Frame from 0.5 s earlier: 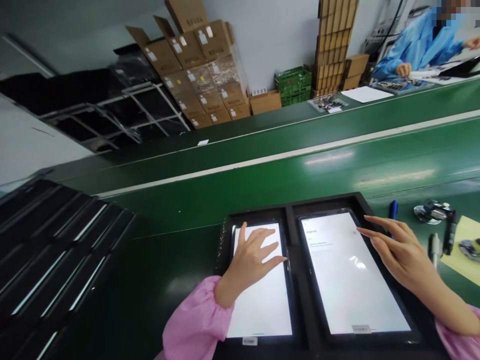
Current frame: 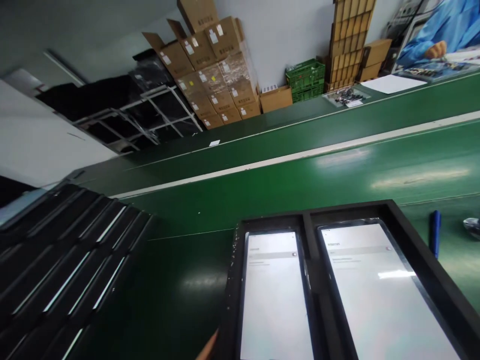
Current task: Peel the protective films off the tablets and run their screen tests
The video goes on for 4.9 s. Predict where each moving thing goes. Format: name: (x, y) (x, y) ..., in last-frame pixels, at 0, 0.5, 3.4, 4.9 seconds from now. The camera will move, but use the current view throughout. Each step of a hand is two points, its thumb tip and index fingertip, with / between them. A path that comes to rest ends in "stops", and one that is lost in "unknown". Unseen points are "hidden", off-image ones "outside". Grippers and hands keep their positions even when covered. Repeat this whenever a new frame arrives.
black foam tray with two tablets: (309, 231) (300, 186) (399, 169) (399, 169)
clear protective film with label: (350, 227) (331, 180) (397, 169) (397, 169)
clear protective film with label: (273, 234) (272, 187) (378, 175) (378, 175)
clear protective film with label: hidden (372, 280) (342, 225) (344, 223)

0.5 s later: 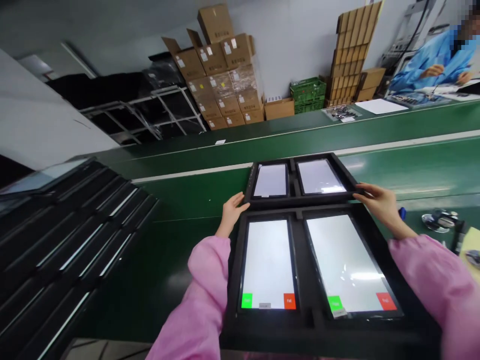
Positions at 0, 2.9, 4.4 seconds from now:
black foam tray with two tablets: (294, 181) (372, 172) (372, 172)
clear protective film with label: (319, 177) (371, 172) (371, 172)
clear protective film with label: (271, 180) (354, 173) (354, 173)
clear protective film with label: (349, 262) (328, 218) (329, 215)
left hand: (247, 198)/(243, 193) (231, 273)/(229, 266) unknown
right hand: (353, 189)/(352, 189) (344, 201)/(344, 205) (342, 202)/(344, 205)

